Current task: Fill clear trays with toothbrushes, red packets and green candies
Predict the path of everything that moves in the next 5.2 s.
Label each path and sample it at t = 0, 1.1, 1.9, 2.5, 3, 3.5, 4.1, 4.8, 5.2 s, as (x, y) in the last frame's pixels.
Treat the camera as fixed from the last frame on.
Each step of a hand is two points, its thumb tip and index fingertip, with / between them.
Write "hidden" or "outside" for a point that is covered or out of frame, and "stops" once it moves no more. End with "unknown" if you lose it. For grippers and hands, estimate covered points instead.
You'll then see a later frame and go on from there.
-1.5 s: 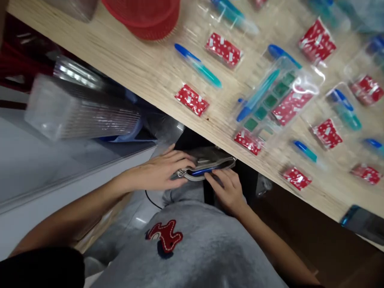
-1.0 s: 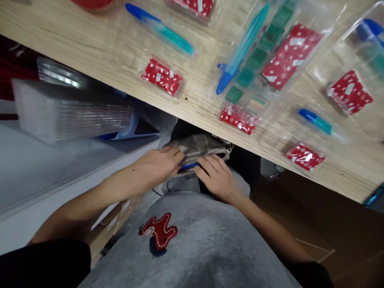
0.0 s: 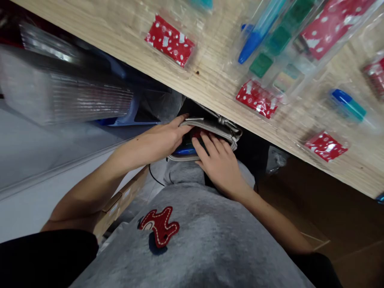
grey zippered pouch: (204, 138) (206, 141) (204, 140) (206, 140) (207, 133) (205, 138) (195, 138) (197, 140) (200, 142)
clear tray with blue pen, green and beige pieces: (192, 146) (201, 147) (202, 146) (203, 145) (203, 137) (199, 143) (188, 145) (199, 150) (240, 152)
left hand: (182, 137)/(197, 130) (182, 158)/(192, 133) (183, 151)/(190, 135) (183, 150)/(185, 140) (185, 141)/(184, 135) (178, 144)/(180, 136) (167, 145)/(170, 139) (174, 155)/(186, 150) (183, 157)/(184, 152)
right hand: (200, 153)/(191, 138) (202, 162)/(197, 160) (206, 166)/(200, 162) (198, 165)/(195, 166) (186, 161)/(189, 151) (202, 164)/(198, 156) (198, 146)/(200, 147) (206, 151)/(198, 143) (233, 161)/(235, 149)

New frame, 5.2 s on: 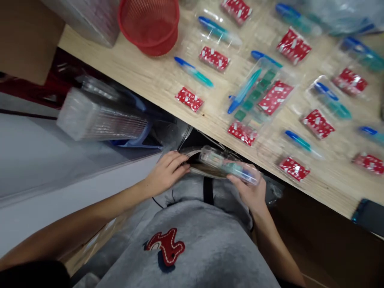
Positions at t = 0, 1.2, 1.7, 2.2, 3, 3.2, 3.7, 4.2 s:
grey zippered pouch: (201, 161) (222, 167) (206, 161) (201, 164) (209, 173) stops
clear tray with blue pen, green and beige pieces: (230, 166) (305, 128) stops
right hand: (226, 173)/(227, 166) (245, 176)/(234, 168) (219, 174)/(212, 164) (209, 169)/(205, 171) (266, 225)/(256, 204) (279, 228)/(270, 215) (246, 222)/(242, 215) (242, 231)/(239, 228)

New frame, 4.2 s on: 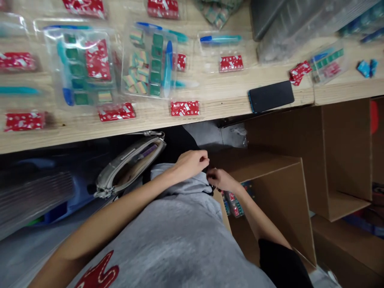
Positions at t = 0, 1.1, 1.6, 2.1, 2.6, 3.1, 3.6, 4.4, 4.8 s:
grey zippered pouch: (131, 165) (131, 165) (131, 165) (131, 165) (125, 156) (135, 157) (134, 148) (121, 143) (121, 143)
clear tray with blue pen, green and beige pieces: (147, 62) (147, 62) (147, 62) (147, 62) (147, 62) (147, 62) (147, 62) (157, 49) (103, 14)
left hand: (205, 159)/(205, 164) (211, 160)/(211, 165) (209, 158)/(209, 162) (204, 165)/(203, 169) (131, 169)/(141, 164) (136, 176)/(153, 165) (146, 166)/(159, 147) (148, 66)/(136, 42) (62, 20)/outside
right hand: (207, 181)/(204, 181) (204, 177)/(203, 172) unknown

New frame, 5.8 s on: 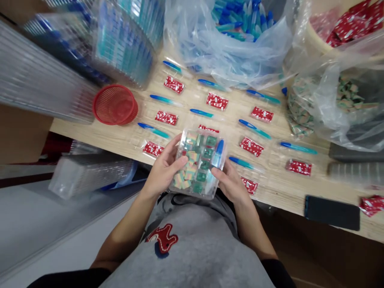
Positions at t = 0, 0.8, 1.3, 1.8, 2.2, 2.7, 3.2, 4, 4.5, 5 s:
grey zippered pouch: (181, 191) (171, 195) (171, 191) (171, 187) (178, 187) (180, 188) (188, 193) (194, 197) (196, 196) (199, 194)
clear tray with blue pen, green pieces and red packet: (197, 166) (191, 192) (178, 194) (179, 210) (183, 221) (170, 233) (190, 209) (185, 205) hidden hidden
clear tray with blue pen, green and beige pieces: (198, 162) (191, 201) (178, 206) (180, 221) (183, 233) (174, 231) (193, 211) (187, 206) (193, 201) (197, 199)
left hand: (189, 156)/(185, 134) (164, 204)/(174, 205) unknown
right hand: (209, 167)/(209, 151) (187, 217)/(189, 193) (182, 216)/(179, 195) (183, 215)/(178, 204) (186, 226)/(178, 211) (179, 235)/(170, 219) (201, 203)/(193, 196) (192, 214)/(179, 207) (184, 209)/(180, 199) (186, 205)/(184, 204)

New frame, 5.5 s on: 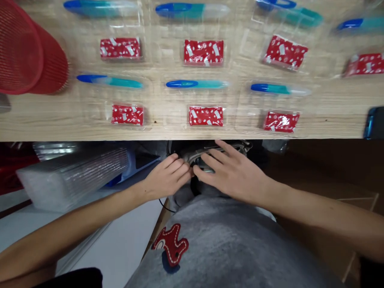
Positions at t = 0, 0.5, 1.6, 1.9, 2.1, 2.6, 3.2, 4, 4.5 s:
grey zippered pouch: (213, 156) (213, 154) (214, 157) (214, 158) (211, 157) (212, 158) (213, 157) (222, 160) (208, 159)
clear tray with blue pen, green and beige pieces: (207, 162) hidden (207, 170) (208, 172) (206, 172) (200, 171) (211, 166) stops
left hand: (192, 174)/(192, 171) (194, 182)/(193, 181) (190, 171)/(190, 168) (188, 170)/(187, 177) (190, 170)/(189, 179) (190, 171)/(189, 175) (193, 179)/(204, 173) (198, 180)/(196, 166) (181, 176)/(181, 174)
right hand: (206, 172)/(197, 167) (201, 169)/(202, 166) (219, 178)/(206, 165) (211, 182)/(197, 172) (203, 181)/(195, 166) (206, 175)/(197, 166) (231, 161)/(237, 145) (255, 174)/(252, 172) (229, 172)/(222, 166)

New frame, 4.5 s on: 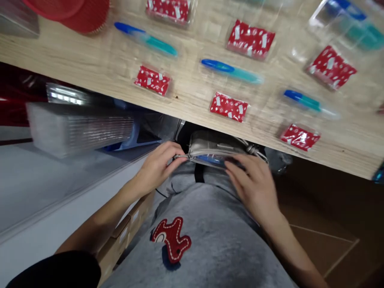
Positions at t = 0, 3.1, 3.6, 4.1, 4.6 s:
left hand: (184, 159)/(185, 157) (203, 139)/(202, 138) (204, 150)/(206, 144) (211, 153)/(204, 149) (220, 164)/(228, 153)

